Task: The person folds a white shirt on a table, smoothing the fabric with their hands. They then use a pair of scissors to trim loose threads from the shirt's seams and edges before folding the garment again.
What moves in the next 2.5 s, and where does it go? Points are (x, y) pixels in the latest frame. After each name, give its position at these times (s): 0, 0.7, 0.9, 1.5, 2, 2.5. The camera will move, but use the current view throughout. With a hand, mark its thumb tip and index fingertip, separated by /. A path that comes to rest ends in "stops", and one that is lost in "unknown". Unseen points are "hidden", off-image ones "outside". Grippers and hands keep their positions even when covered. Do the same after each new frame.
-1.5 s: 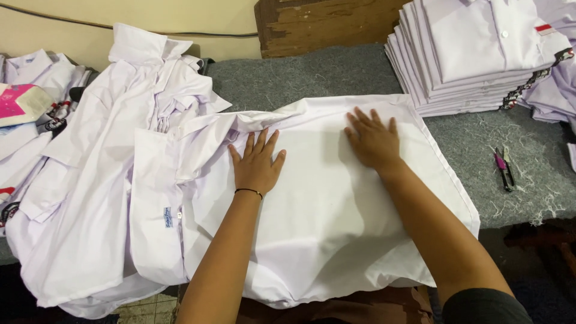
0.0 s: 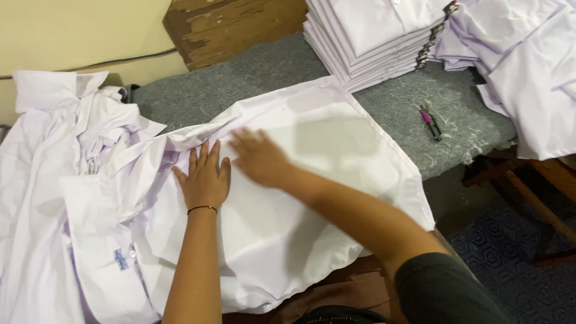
left hand: (225, 164)/(216, 143) (220, 161)/(209, 144) (220, 161)/(210, 145) (215, 163)/(208, 146) (218, 164)/(210, 147) (235, 190)/(228, 168)
right hand: (236, 160)/(234, 141) (312, 119)/(311, 102) (324, 115)/(327, 99) (263, 157)/(258, 136) (333, 128)/(341, 106) (253, 190)/(249, 165)

